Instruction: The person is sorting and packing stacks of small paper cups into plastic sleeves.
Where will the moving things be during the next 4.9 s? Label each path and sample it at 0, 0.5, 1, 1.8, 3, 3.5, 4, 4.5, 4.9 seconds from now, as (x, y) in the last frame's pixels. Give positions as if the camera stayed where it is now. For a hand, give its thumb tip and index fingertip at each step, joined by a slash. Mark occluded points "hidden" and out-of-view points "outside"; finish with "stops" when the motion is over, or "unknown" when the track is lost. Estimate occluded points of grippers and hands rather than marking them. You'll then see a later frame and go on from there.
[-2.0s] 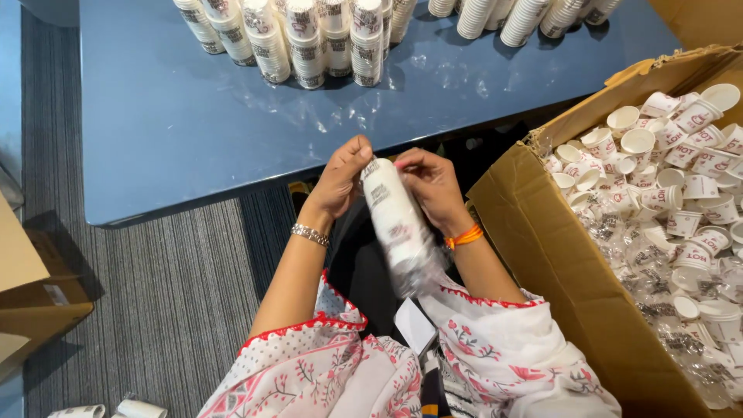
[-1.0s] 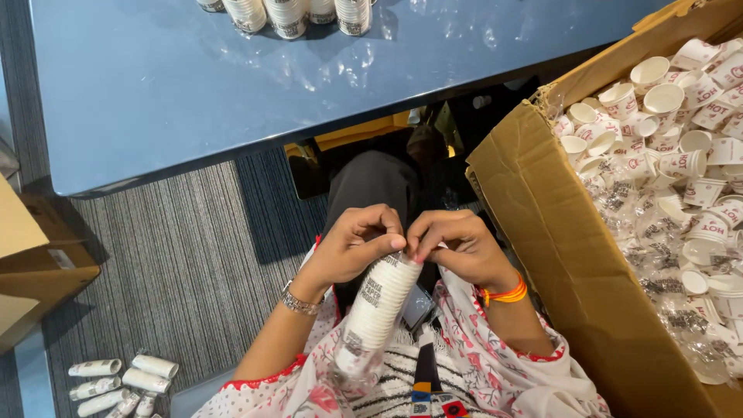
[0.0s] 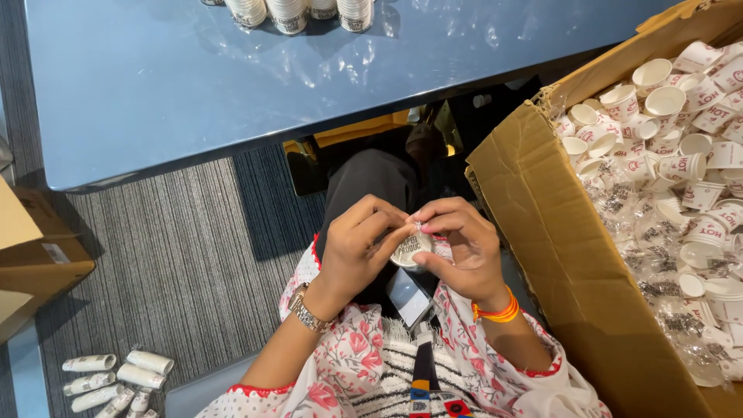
plastic-sleeved stack of paper cups: (410, 250) (414, 248) (396, 277) (347, 73) outside stops
left hand: (413, 229)/(404, 224) (431, 259)/(418, 215) (412, 226)/(403, 223) (299, 56)/(311, 66) (344, 105)/(319, 72) (523, 138)/(531, 94) (691, 157)/(713, 137) (637, 164)/(640, 126) (641, 160)/(639, 127)
right hand: (416, 252)/(425, 233) (440, 214)/(463, 208) (410, 238)/(424, 195) (324, 99)/(340, 68) (347, 105)/(345, 72) (595, 220)/(581, 181) (692, 233)/(684, 210) (686, 257)/(692, 218) (647, 244)/(645, 204)

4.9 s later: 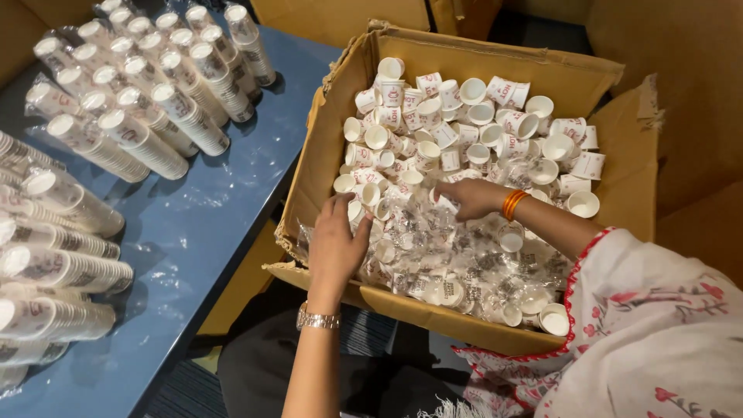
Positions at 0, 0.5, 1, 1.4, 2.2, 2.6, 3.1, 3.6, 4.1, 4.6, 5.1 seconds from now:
unwrapped stack of paper cups: (448, 203) (367, 226) (373, 233) (372, 230) (369, 224) (369, 229) (375, 231) (372, 232) (367, 234) (373, 239) (381, 247)
left hand: (369, 216)/(350, 196) (392, 235)/(378, 199) (397, 243)/(387, 214) (393, 228)/(387, 208) (391, 226)/(364, 193) (389, 230)/(383, 217) (394, 232)/(387, 218) (391, 233)/(384, 219) (383, 234)/(379, 225) (391, 244)/(375, 224) (398, 237)/(398, 232)
right hand: (459, 221)/(434, 196) (389, 234)/(373, 205) (395, 241)/(395, 239) (399, 232)/(390, 230) (416, 205)/(406, 206) (431, 193)/(424, 185) (443, 207)/(431, 194) (459, 205)/(448, 196) (473, 210)/(434, 186) (449, 206)/(446, 197) (410, 236)/(392, 217)

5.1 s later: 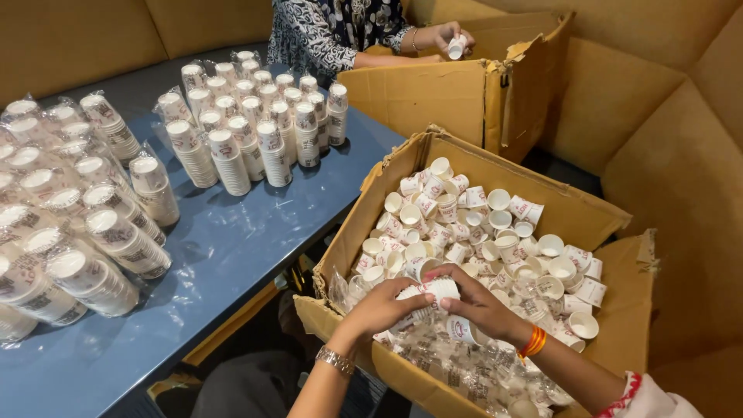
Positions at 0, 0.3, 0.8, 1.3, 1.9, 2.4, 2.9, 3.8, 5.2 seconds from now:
unwrapped stack of paper cups: (411, 304) (420, 316) (427, 306) (433, 311) (423, 296) (420, 300) (403, 279) (412, 284) (418, 287)
left hand: (431, 300)/(427, 296) (440, 303)/(428, 306) (442, 302)/(436, 288) (444, 314)/(433, 293) (433, 292)/(426, 269) (432, 296)/(428, 280) (397, 250)/(413, 256) (412, 266)/(417, 271) (430, 288)/(415, 277)
right hand: (442, 301)/(428, 280) (434, 315)/(418, 278) (463, 264)/(450, 287) (475, 259)/(456, 283) (444, 289)/(431, 274) (433, 307)/(428, 280) (480, 246)/(453, 243) (476, 246)/(448, 241) (468, 297)/(482, 259)

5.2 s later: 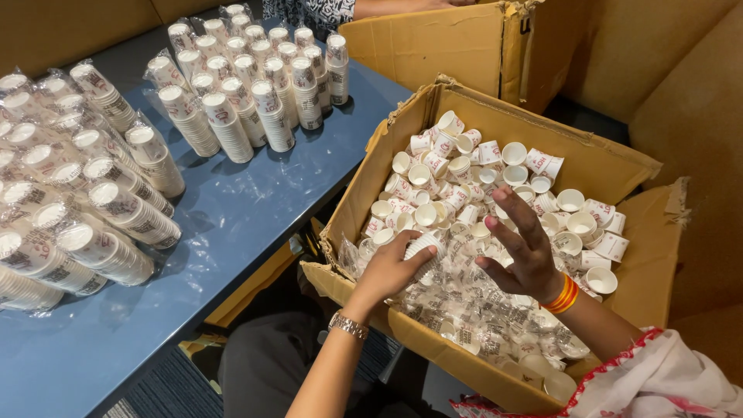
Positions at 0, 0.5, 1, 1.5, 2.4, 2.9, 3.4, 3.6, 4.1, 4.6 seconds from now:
unwrapped stack of paper cups: (423, 250) (424, 253) (426, 253) (427, 255) (416, 270) (409, 263) (408, 262) (412, 262) (426, 268) (431, 269)
left hand: (434, 250)/(420, 239) (439, 256)/(424, 241) (441, 259)/(424, 240) (441, 261)/(425, 242) (429, 248)/(421, 229) (419, 236)/(421, 241) (419, 236)/(420, 236) (421, 237)/(422, 238) (438, 257)/(438, 236) (447, 252)/(458, 240)
right hand: (472, 259)/(486, 219) (463, 257)/(472, 209) (537, 190)/(490, 174) (600, 185)/(583, 132) (436, 269)/(421, 231) (502, 245)/(489, 228) (503, 260)/(502, 254) (499, 248)/(492, 235) (463, 256)/(449, 231) (468, 265)/(453, 234)

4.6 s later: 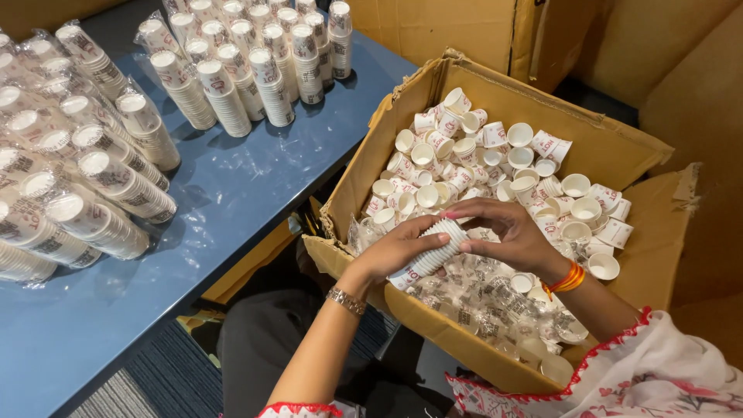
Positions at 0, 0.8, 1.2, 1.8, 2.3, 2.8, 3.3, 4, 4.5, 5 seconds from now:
unwrapped stack of paper cups: (427, 253) (421, 255) (431, 246) (432, 219) (392, 194) (394, 191) (408, 221) (420, 235) (416, 253) (434, 241)
small printed paper cup: hidden hidden hidden hidden hidden (427, 202) (444, 188) hidden hidden hidden
left hand: (445, 236)/(456, 225) (441, 224)/(447, 240) (436, 222)/(447, 228) (395, 194)/(421, 189) (399, 188)/(403, 183) (389, 176)/(403, 189) (419, 213)/(418, 222) (437, 228)/(434, 223) (432, 241)/(430, 231) (447, 233)/(441, 235)
right hand: (465, 251)/(451, 218) (487, 217)/(477, 194) (475, 228)/(465, 199) (463, 235)/(453, 202) (453, 198)/(448, 197) (438, 211)/(419, 180) (464, 196)/(438, 173) (463, 205)/(443, 174) (436, 239)/(410, 228) (520, 200)/(513, 164)

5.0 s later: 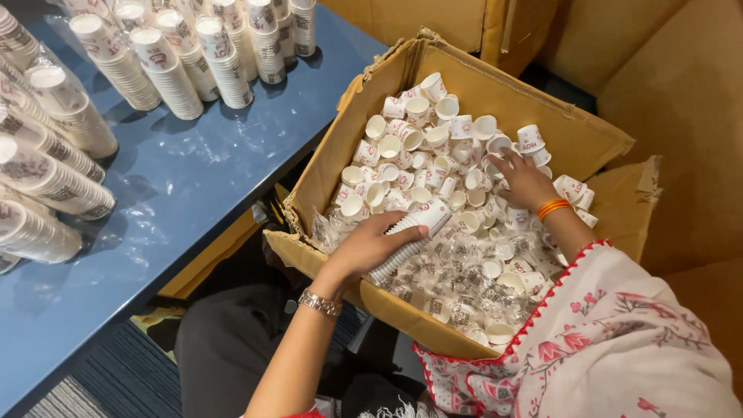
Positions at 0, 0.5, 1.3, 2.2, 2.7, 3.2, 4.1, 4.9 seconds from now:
unwrapped stack of paper cups: (409, 239) (407, 230) (400, 229) (402, 234) (57, 239) (98, 212) stops
small printed paper cup: (500, 149) (465, 151) (433, 189) hidden hidden hidden hidden hidden
empty clear plastic sleeve: hidden hidden hidden hidden hidden (418, 243) (332, 223) outside
left hand: (423, 231)/(416, 231) (424, 225)/(418, 224) (416, 221)/(416, 203) (417, 222)/(423, 216) (114, 217)/(76, 211) (121, 225)/(52, 240) (334, 310)/(243, 213) outside
right hand: (495, 193)/(489, 155) (461, 162)/(478, 150) (436, 202)/(439, 174) (469, 208)/(445, 164) (423, 222)/(413, 211) (430, 250)/(412, 226) (318, 245)/(311, 239) (90, 263)/(68, 256)

